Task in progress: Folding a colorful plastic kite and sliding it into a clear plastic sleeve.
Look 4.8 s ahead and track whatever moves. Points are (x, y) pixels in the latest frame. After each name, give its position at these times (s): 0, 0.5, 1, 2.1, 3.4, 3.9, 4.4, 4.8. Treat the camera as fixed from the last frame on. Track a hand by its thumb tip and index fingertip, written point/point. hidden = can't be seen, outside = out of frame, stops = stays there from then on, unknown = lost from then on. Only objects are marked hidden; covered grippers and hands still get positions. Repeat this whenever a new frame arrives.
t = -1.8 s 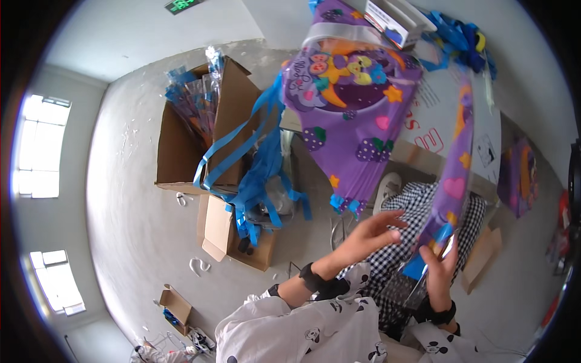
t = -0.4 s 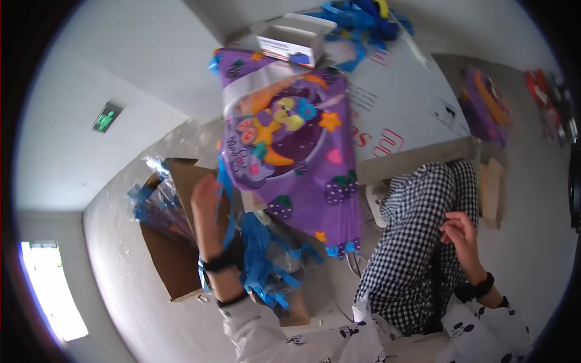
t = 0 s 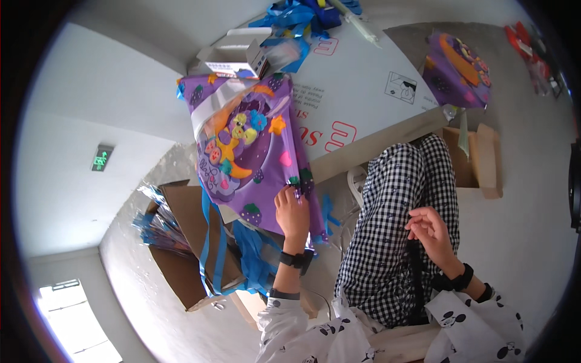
purple cartoon kite with blue tails: (250, 145) (242, 144) (239, 145) (144, 126) (475, 68) hidden (487, 83) (355, 120)
left hand: (303, 196)/(293, 188) (276, 190)/(275, 188) (269, 189)/(267, 190) (43, 171)/(41, 174) (276, 120)/(281, 121) (534, 283)/(535, 278) (480, 230)/(482, 215) (410, 212)/(412, 216)
right hand: (414, 223)/(412, 213) (427, 218)/(426, 210) (427, 217)/(425, 209) (429, 212)/(428, 201) unknown

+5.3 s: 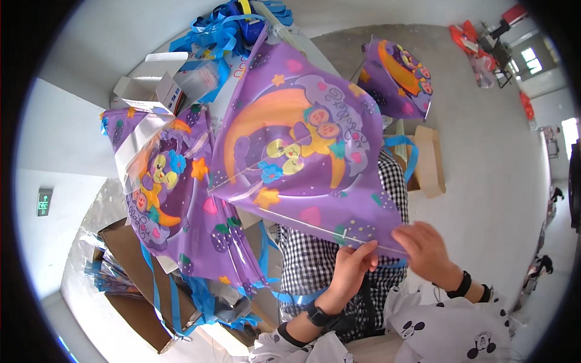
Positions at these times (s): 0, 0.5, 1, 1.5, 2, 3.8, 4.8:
purple cartoon kite with blue tails: (295, 154) (322, 173) (302, 140) (299, 145) (293, 150) (392, 200) (338, 91)
left hand: (370, 241)/(373, 243) (280, 248)/(264, 240) (279, 232)/(274, 233) (272, 228)/(272, 234) (248, 242)/(254, 249) (45, 256)/(35, 203) (198, 170)/(191, 160)
right hand: (399, 255)/(395, 232) (476, 191)/(468, 183) (300, 14)/(296, 5) (298, 211)/(297, 201) (364, 159)/(357, 159) (481, 134)/(475, 115) (433, 115)/(432, 107)

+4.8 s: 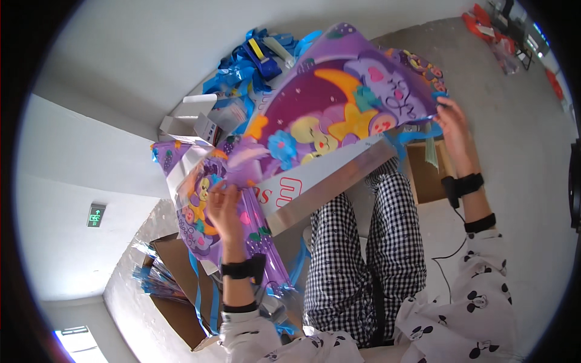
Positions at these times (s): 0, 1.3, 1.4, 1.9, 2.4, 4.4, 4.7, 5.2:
purple cartoon kite with blue tails: (331, 104) (331, 147) (330, 147) (331, 149) (333, 150) (329, 170) stops
left hand: (226, 185)/(221, 178) (288, 225)/(273, 216) (284, 222)/(271, 215) (279, 217)/(271, 212) (318, 229)/(299, 211) (302, 240)/(303, 238) (298, 240)/(298, 235) (294, 239)/(299, 236)
right hand: (442, 106)/(439, 98) (310, 221)/(301, 200) (310, 220)/(301, 201) (313, 223)/(304, 205) (314, 224)/(304, 204) (340, 221)/(331, 220) (339, 220)/(330, 219) (330, 223)/(320, 221)

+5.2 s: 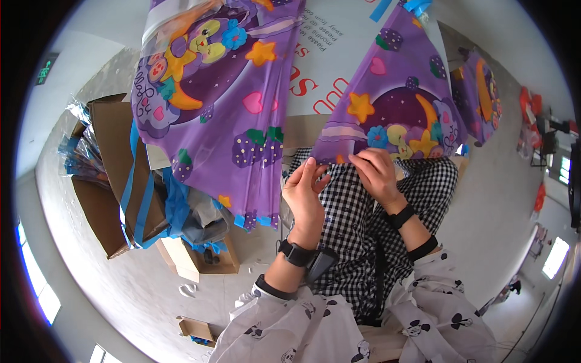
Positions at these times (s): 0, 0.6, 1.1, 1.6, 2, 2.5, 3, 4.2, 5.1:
purple cartoon kite with blue tails: (399, 106) (403, 97) (458, 91) (404, 91) (405, 90) (398, 89) (400, 73) (388, 69) (408, 75)
left hand: (310, 160)/(314, 158) (299, 135)/(305, 137) (360, 98)/(359, 105) (302, 123)/(297, 126) (341, 148)/(350, 124) (341, 157)/(351, 134) (344, 156)/(353, 131) (325, 154)/(341, 123) (325, 158)/(348, 127)
right hand: (358, 163)/(354, 155) (357, 148)/(354, 137) (412, 130)/(420, 121) (358, 140)/(355, 128) (362, 132)/(362, 120) (372, 37)/(367, 29) (380, 25)/(380, 20) (428, 138)/(447, 122) (464, 123)/(459, 117)

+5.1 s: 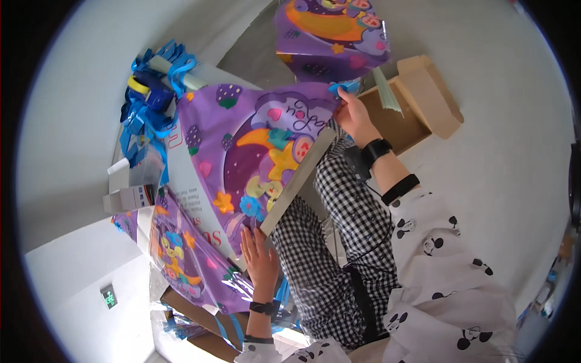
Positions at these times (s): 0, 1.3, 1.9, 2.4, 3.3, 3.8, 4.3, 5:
purple cartoon kite with blue tails: (243, 152) (261, 134) (251, 143) (243, 151) (239, 147) (230, 153) (239, 152) (226, 156)
left hand: (270, 249)/(256, 227) (273, 253)/(257, 230) (268, 257)/(253, 233) (268, 258)/(252, 233) (269, 256)/(253, 233) (271, 256)/(256, 231) (267, 249)/(249, 229) (258, 204)/(219, 190)
right hand: (335, 86)/(329, 86) outside (443, 35)/(437, 9) (345, 106)/(332, 110) (392, 1)/outside (248, 89)/(240, 70) (237, 207)/(229, 195) (227, 207)/(220, 189)

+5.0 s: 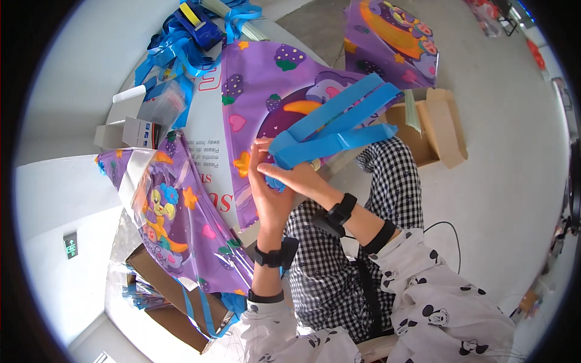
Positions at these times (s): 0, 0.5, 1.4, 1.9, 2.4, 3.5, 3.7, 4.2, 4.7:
left hand: (292, 175)/(256, 147) (287, 180)/(270, 151) (267, 195)/(267, 170) (253, 196)/(244, 181) (260, 196)/(252, 178) (295, 196)/(294, 177) (305, 197)/(299, 174) (302, 195)/(298, 176) (292, 193)/(290, 181)
right hand: (261, 167)/(257, 146) (296, 119)/(292, 116) (350, 92)/(333, 94) (410, 54)/(396, 51) (419, 51)/(408, 48) (428, 57)/(421, 55) (423, 50)/(419, 43) (340, 134)/(314, 119) (338, 162)/(312, 132)

